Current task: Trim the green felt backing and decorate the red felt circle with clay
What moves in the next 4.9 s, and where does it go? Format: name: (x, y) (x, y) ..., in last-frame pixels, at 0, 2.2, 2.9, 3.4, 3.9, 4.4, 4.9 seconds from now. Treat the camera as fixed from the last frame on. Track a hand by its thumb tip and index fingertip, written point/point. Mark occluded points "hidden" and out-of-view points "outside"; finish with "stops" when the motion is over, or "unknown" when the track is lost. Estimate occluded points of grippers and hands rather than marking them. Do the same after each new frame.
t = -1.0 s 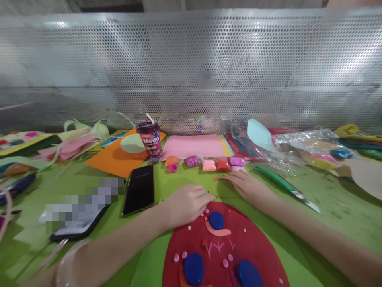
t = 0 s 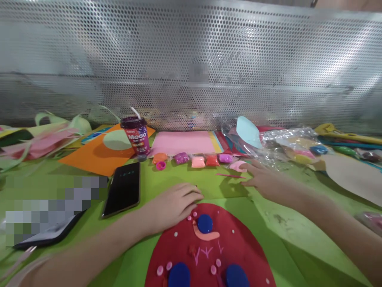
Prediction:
left hand: (197, 205)/(204, 200) (179, 196)/(200, 195) (171, 191)/(186, 194) (179, 191)/(193, 189) (183, 198)/(196, 193) (192, 206)/(201, 186) (191, 209)/(189, 210)
right hand: (259, 181)/(239, 185) (278, 247)/(257, 214) unknown

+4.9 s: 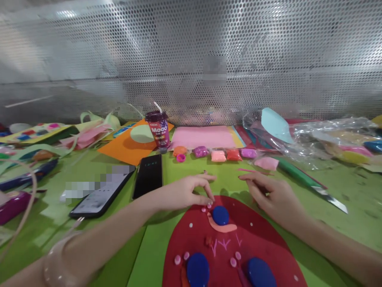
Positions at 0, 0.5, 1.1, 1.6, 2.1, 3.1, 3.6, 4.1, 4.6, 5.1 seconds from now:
green utility knife: (307, 181) (307, 181) (307, 181) (289, 168) (288, 177) (287, 219) (286, 224) (291, 226) (284, 265) (262, 267)
left hand: (215, 202)/(213, 204) (215, 201)/(212, 200) (214, 198)/(216, 195) (210, 227)/(226, 192) (236, 272)/(240, 215) (227, 248)/(227, 227) (228, 247)/(226, 227) (230, 249)/(229, 227) (224, 255)/(226, 243) (223, 260)/(225, 251)
right hand: (248, 183)/(240, 181) (248, 185)/(238, 184) (250, 177)/(241, 176) (296, 181)/(302, 183) unknown

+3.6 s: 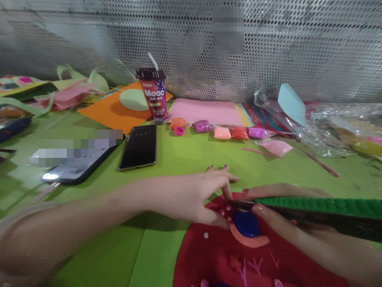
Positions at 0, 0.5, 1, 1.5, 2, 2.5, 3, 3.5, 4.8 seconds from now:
green utility knife: (319, 214) (337, 220) (313, 263) (278, 259) (276, 258) (277, 259) (277, 260) (278, 262) (272, 259)
left hand: (231, 228)/(229, 207) (234, 232)/(232, 207) (227, 238)/(230, 225) (225, 242)/(228, 233) (224, 242)/(228, 234) (223, 246)/(227, 233) stops
right hand: (255, 205)/(243, 194) (291, 202)/(279, 198) (259, 225)/(249, 224) (243, 242)/(239, 247) (240, 245)/(235, 248) (245, 248)/(233, 247) (250, 243)/(234, 251) (253, 248)/(236, 253) (239, 245)/(236, 249)

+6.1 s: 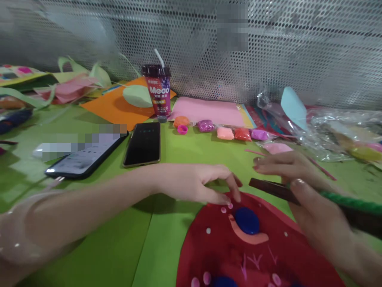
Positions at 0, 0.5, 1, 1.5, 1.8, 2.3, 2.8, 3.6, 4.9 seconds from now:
green utility knife: (334, 205) (327, 220) (308, 235) (315, 242) (317, 248) (332, 255) (374, 229) outside outside
left hand: (232, 206)/(242, 204) (218, 198)/(231, 194) (213, 196)/(225, 201) (213, 196)/(224, 202) (213, 197)/(224, 202) (213, 199)/(224, 202) (215, 203)/(227, 203) (223, 201)/(237, 201) (222, 232)/(230, 217)
right hand: (280, 178)/(256, 175) (257, 188)/(261, 195) (245, 197)/(247, 206) (244, 200)/(249, 208) (240, 204)/(244, 213) (246, 204)/(248, 211) unknown

